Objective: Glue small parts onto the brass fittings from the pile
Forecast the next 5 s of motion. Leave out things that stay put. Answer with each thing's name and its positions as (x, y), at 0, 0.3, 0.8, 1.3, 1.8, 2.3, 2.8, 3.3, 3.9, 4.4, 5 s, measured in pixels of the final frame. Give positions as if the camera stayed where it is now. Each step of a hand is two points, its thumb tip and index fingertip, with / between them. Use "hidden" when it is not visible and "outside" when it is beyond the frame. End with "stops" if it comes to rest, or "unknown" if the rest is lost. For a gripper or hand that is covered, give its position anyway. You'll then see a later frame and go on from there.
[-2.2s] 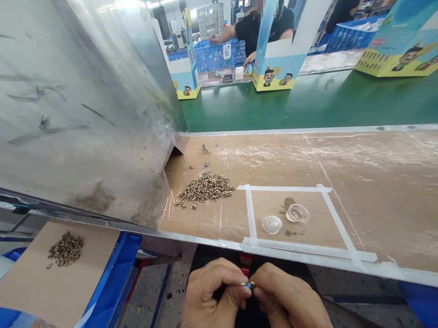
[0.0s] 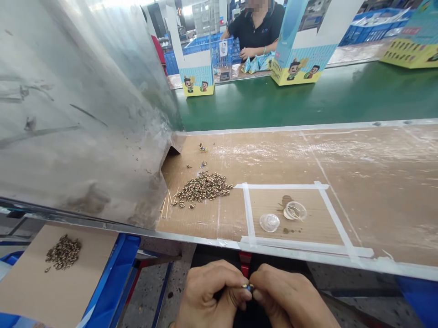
small brass fitting with blue part: (248, 287) (245, 286) (239, 263) (241, 257) (242, 251) (242, 254) (241, 254) (240, 252) (241, 253) stops
left hand: (247, 288)/(250, 300) (244, 285)/(248, 299) (239, 263)/(240, 271) (240, 255)/(241, 264) stops
right hand: (259, 285)/(253, 305) (257, 285)/(250, 304) (251, 264)/(246, 281) (250, 254)/(247, 270) (253, 252)/(249, 268) (253, 253)/(250, 269) (252, 254)/(249, 269) (250, 254)/(247, 269) (251, 253)/(247, 268) (252, 254)/(249, 270) (252, 254)/(250, 271)

